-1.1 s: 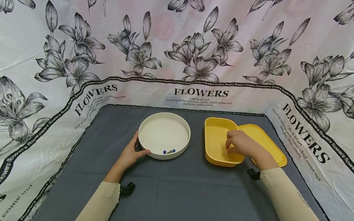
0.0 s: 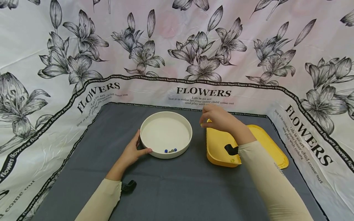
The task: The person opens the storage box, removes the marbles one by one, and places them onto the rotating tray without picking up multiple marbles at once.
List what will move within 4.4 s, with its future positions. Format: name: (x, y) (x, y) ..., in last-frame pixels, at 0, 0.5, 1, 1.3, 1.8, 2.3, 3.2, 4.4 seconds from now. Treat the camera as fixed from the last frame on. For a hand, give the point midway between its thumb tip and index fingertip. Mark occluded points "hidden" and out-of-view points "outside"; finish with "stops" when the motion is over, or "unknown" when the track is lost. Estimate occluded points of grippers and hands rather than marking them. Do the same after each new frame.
yellow-green glass marble: (201, 125) (184, 122) (165, 152) stops
right hand: (203, 127) (186, 123) (180, 122) (191, 124) (213, 133) (225, 146) (234, 158) (234, 156)

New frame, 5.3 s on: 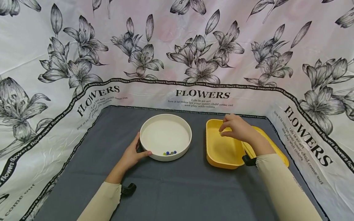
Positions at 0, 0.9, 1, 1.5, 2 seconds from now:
clear yellowish glass marble: (220, 133) (190, 117) (187, 116) (171, 129) (166, 133)
right hand: (222, 134) (192, 118) (189, 116) (176, 117) (185, 117)

